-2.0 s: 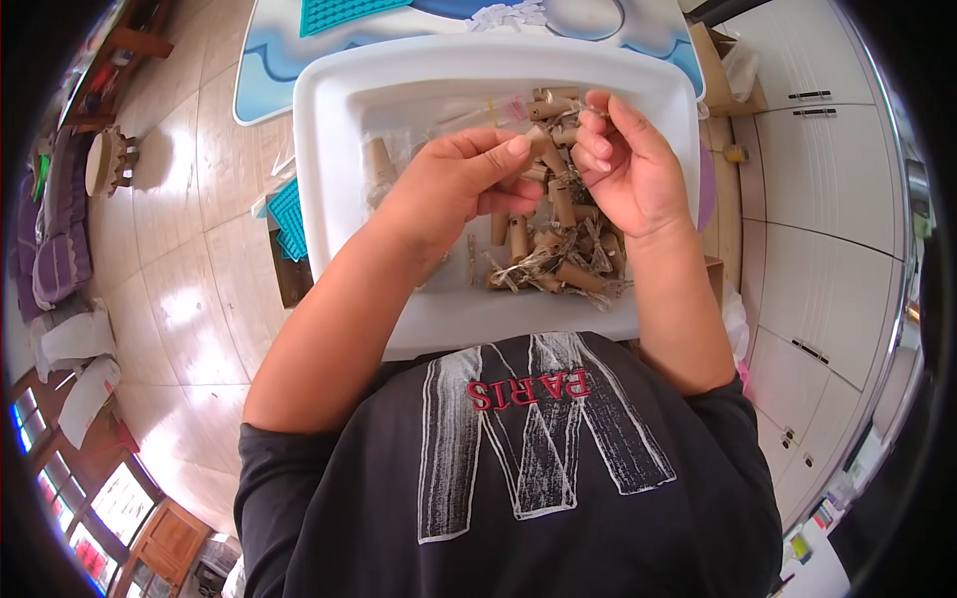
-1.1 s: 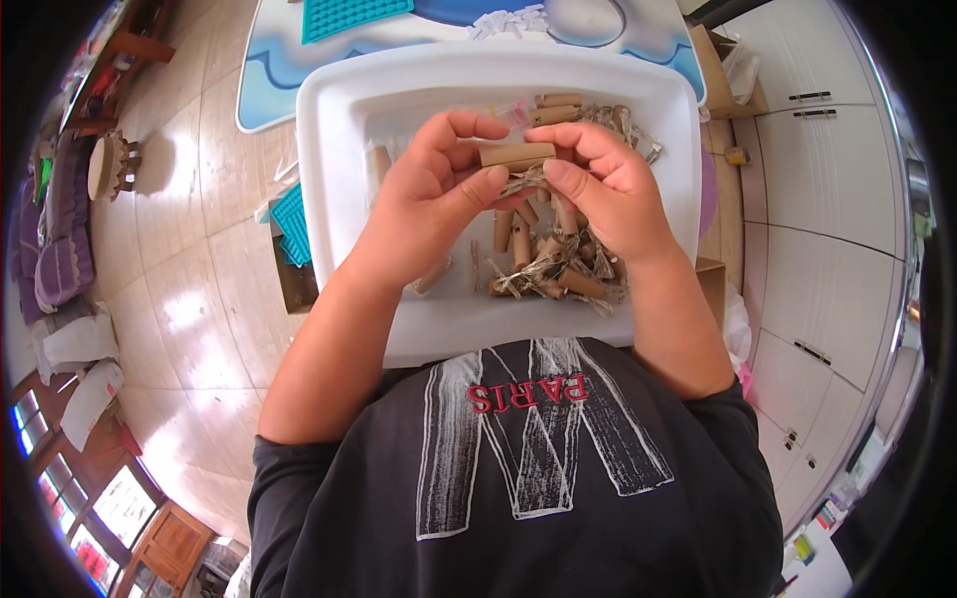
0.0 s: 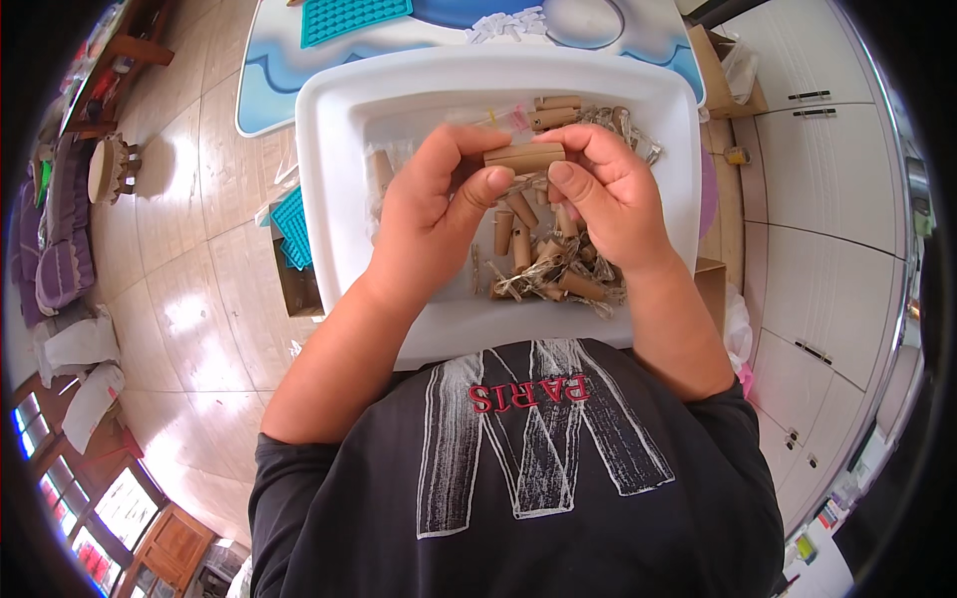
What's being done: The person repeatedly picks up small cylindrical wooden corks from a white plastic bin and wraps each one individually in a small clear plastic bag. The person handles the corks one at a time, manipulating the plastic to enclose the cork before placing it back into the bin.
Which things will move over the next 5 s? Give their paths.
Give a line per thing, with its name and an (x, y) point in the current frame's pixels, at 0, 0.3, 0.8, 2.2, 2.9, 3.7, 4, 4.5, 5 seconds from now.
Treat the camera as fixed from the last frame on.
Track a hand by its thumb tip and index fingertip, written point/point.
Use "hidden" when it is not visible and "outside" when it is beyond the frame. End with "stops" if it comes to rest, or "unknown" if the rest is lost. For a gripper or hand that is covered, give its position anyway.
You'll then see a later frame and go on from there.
wooden cork with twine cord: (523, 155) (527, 170) (563, 102) (553, 112) (617, 81) (528, 126) (576, 98) (538, 137) (516, 159)
small clear plastic bag: hidden hidden hidden (462, 159) (470, 163) (512, 160) (463, 162) (497, 165) (503, 185)
left hand: (505, 171)/(501, 150) (508, 180)/(503, 161) (444, 129)/(422, 121) (443, 130)/(440, 146) (459, 137)/(469, 157) (490, 156)/(491, 159) (479, 147)/(476, 159) (492, 159)/(485, 156) (499, 167)/(508, 173)
right hand: (551, 168)/(540, 144) (556, 174)/(546, 160) (594, 114)/(581, 105) (577, 131)/(574, 110) (634, 112)/(610, 98) (560, 136)/(542, 119) (600, 121)/(594, 94) (567, 142)/(554, 129) (548, 159)/(544, 145)

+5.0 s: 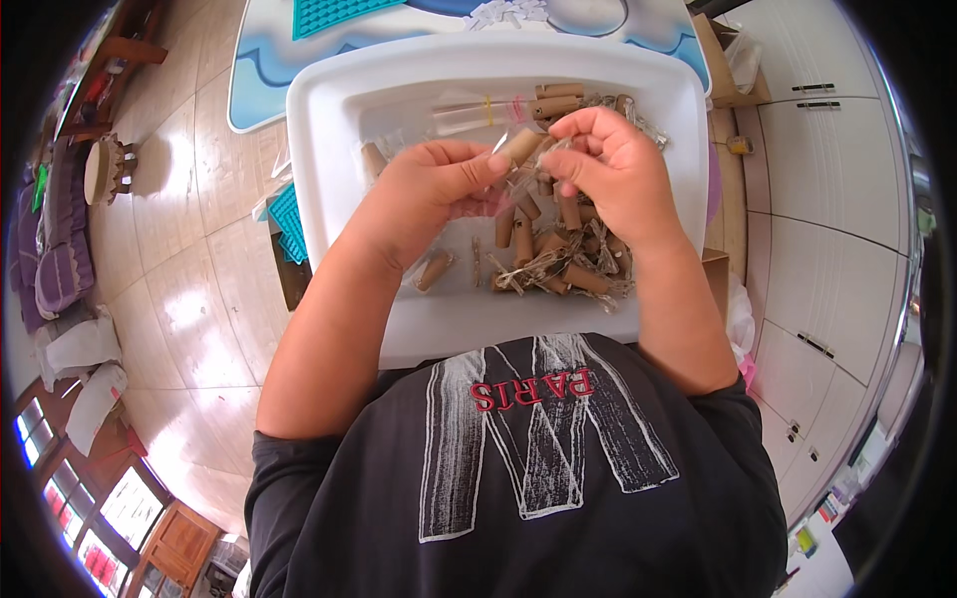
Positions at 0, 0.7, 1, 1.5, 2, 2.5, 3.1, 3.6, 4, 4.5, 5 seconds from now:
wooden cork with twine cord: (517, 149) (479, 173) (488, 189) (519, 204) (515, 199) (505, 190) (496, 181) (502, 184) (494, 181) (490, 181) (368, 133)
small clear plastic bag: (504, 176) (488, 175) (494, 184) (522, 198) (521, 195) (517, 181) (511, 174) (515, 181) (510, 179) (504, 178) (377, 137)
left hand: (500, 159)/(509, 164) (480, 136)/(502, 141) (494, 148)/(508, 145) (525, 169)/(532, 161) (519, 164)/(532, 151) (502, 154)/(517, 146) (484, 138)/(489, 138) (481, 137)/(492, 134) (472, 140)/(487, 144) (468, 142)/(464, 116) (505, 228)/(540, 225)
right hand: (551, 150)/(547, 135) (520, 170)/(516, 160) (530, 164)/(521, 161) (529, 147)/(536, 142) (536, 142)/(550, 140) (654, 82)/(634, 86) (546, 140)/(539, 138) (550, 141)/(543, 138) (561, 133)/(545, 143) (536, 140)/(529, 149) (615, 94)/(595, 105)

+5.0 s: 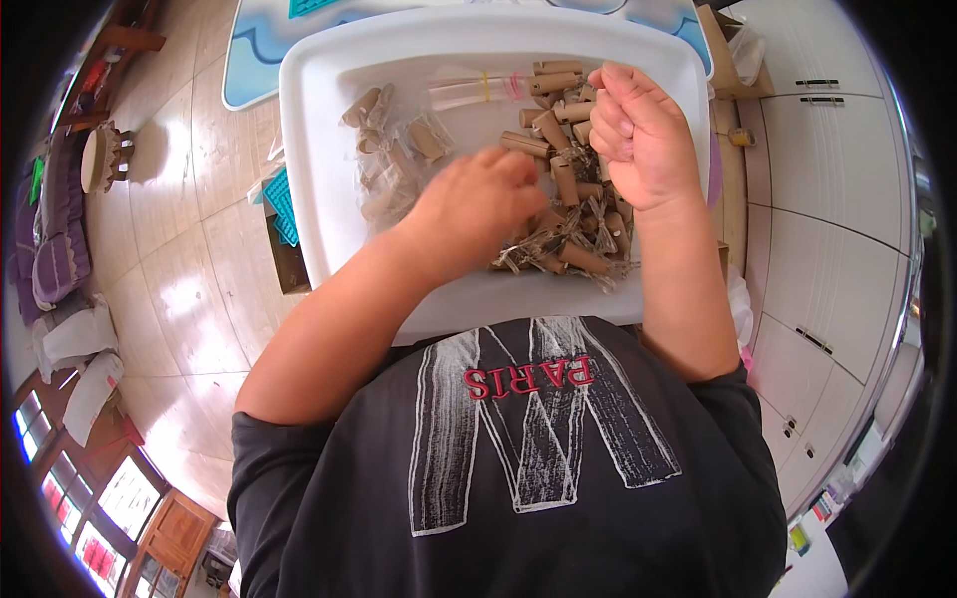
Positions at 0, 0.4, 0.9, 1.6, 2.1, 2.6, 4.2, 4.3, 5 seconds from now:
wooden cork with twine cord: hidden hidden (586, 235) (564, 179) (493, 188) (499, 194) (514, 108) (513, 108) (573, 70)
left hand: (501, 204)/(537, 202) (508, 244)/(524, 232) (537, 212)/(540, 208) (550, 162)/(556, 146) (517, 128)/(530, 148) (528, 148)/(550, 158) (483, 101)/(493, 113) (485, 103)/(492, 112) (433, 93)/(413, 83)
right hand: (615, 69)/(595, 79) (612, 73)/(593, 80) (563, 96)/(549, 114) (586, 100)/(570, 104) (576, 129)/(570, 138) (573, 95)/(564, 102) (545, 112)/(529, 96) (546, 112)/(529, 96) (598, 79)/(584, 68)

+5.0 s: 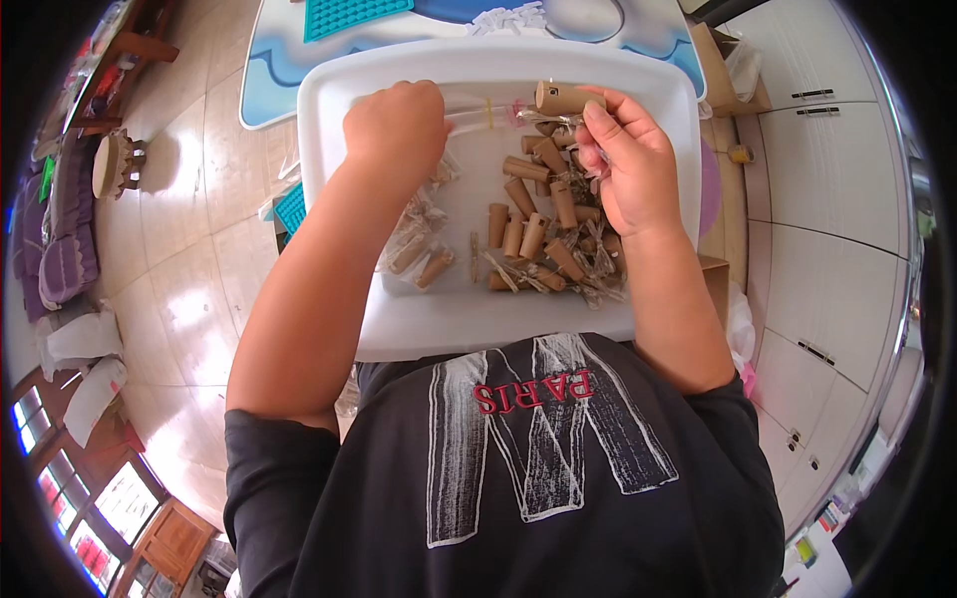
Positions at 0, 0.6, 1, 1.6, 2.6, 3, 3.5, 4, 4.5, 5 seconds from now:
wooden cork with twine cord: (568, 99) (561, 104) (563, 101) (561, 104) (560, 106) (537, 139) (510, 166) (500, 174) stops
small clear plastic bag: hidden hidden (449, 133) (461, 126) (489, 178) (491, 168) (492, 193) stops
left hand: (438, 120)/(420, 110) (412, 125)/(417, 108) (432, 119)/(416, 111) (440, 127)/(449, 120) (490, 167)/(485, 172) (497, 176)/(491, 170) (504, 176)/(507, 180) (501, 176)/(512, 180) (510, 181)/(515, 188) (511, 179)/(517, 184)
right hand: (591, 107)/(579, 96) (582, 111)/(570, 100) (584, 110)/(574, 92) (579, 111)/(571, 94) (576, 124)/(580, 99) (557, 145)/(549, 123) (544, 160)/(534, 151) (534, 166)/(531, 163) (537, 162)/(545, 148) (524, 172)/(525, 166)

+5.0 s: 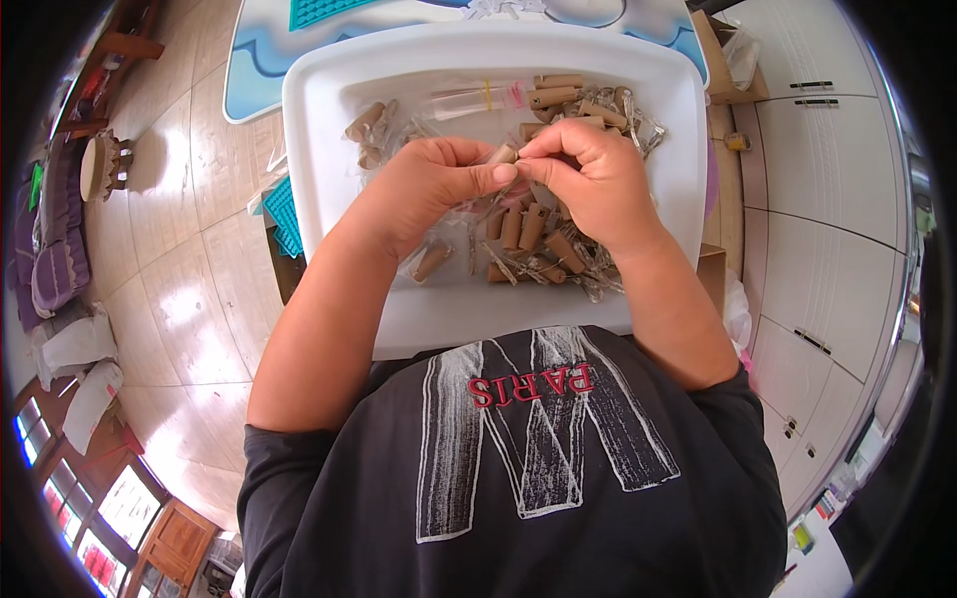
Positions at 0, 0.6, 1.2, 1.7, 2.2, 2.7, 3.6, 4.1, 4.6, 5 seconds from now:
wooden cork with twine cord: (499, 158) (476, 171) (483, 182) (489, 182) (487, 171) (489, 183) (498, 173) (506, 174) (504, 176) (499, 171)
small clear plastic bag: (495, 191) (492, 159) (488, 179) (499, 181) (496, 167) (505, 176) (510, 167) (514, 169) (515, 170) (509, 163)
left hand: (513, 169)/(517, 174) (486, 124)/(507, 128) (497, 133)/(514, 132) (494, 134)/(507, 135) (481, 128)/(497, 128) (494, 135)/(511, 129) (472, 123)/(481, 124) (470, 130)/(480, 129) (464, 132)/(479, 130) (466, 120)/(460, 89)
right hand: (526, 162)/(527, 155) (529, 154)/(531, 115) (507, 164)/(505, 148) (521, 153)/(523, 149) (517, 146)/(516, 135) (531, 134)/(531, 120) (538, 129)/(533, 132) (542, 131)/(539, 133) (541, 124)/(531, 135) (537, 123)/(527, 134)

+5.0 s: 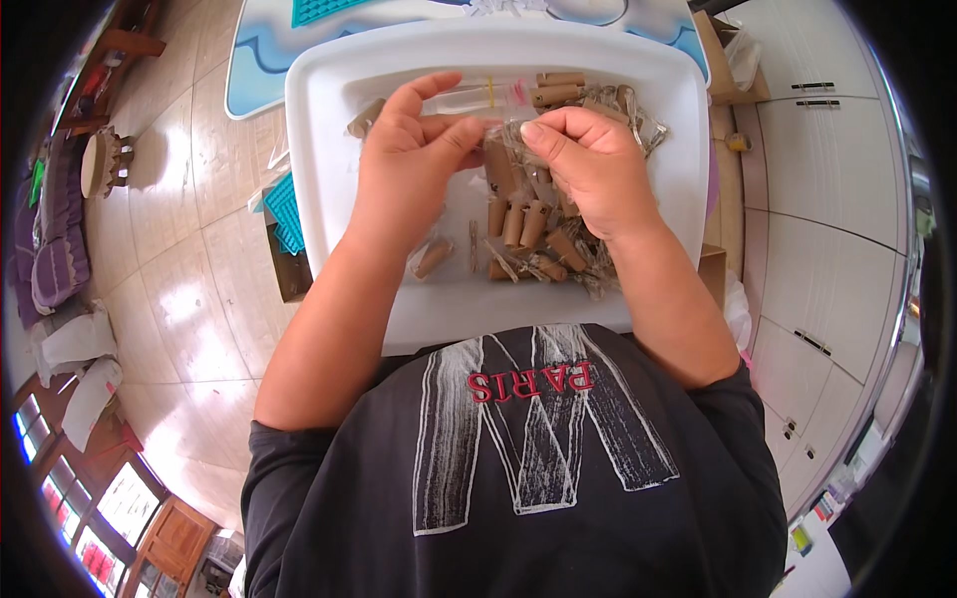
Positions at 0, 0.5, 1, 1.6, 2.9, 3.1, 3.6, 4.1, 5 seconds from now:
wooden cork with twine cord: (499, 167) (419, 148) hidden hidden hidden hidden hidden hidden hidden
small clear plastic bag: (510, 160) (416, 143) hidden hidden hidden hidden hidden hidden hidden
wooden cork with twine cord: hidden (536, 158) (529, 143) (507, 136) (534, 122) (576, 76) (597, 78) (580, 79) (534, 138)
left hand: (467, 116)/(461, 86) (512, 162)/(522, 134) (529, 162)/(516, 137) (516, 155)/(500, 126) (504, 121)/(507, 96) (458, 76)/(445, 52) (441, 97)/(437, 88) (427, 102)/(439, 75) (528, 155)/(483, 153)
right hand: (538, 120)/(528, 131) (656, 76)/(619, 85) (640, 78)/(608, 87) (606, 90)/(574, 98) (558, 120)/(555, 115) (607, 92)/(585, 93) (620, 93)/(584, 88) (610, 94)/(578, 99) (555, 135)/(538, 124)

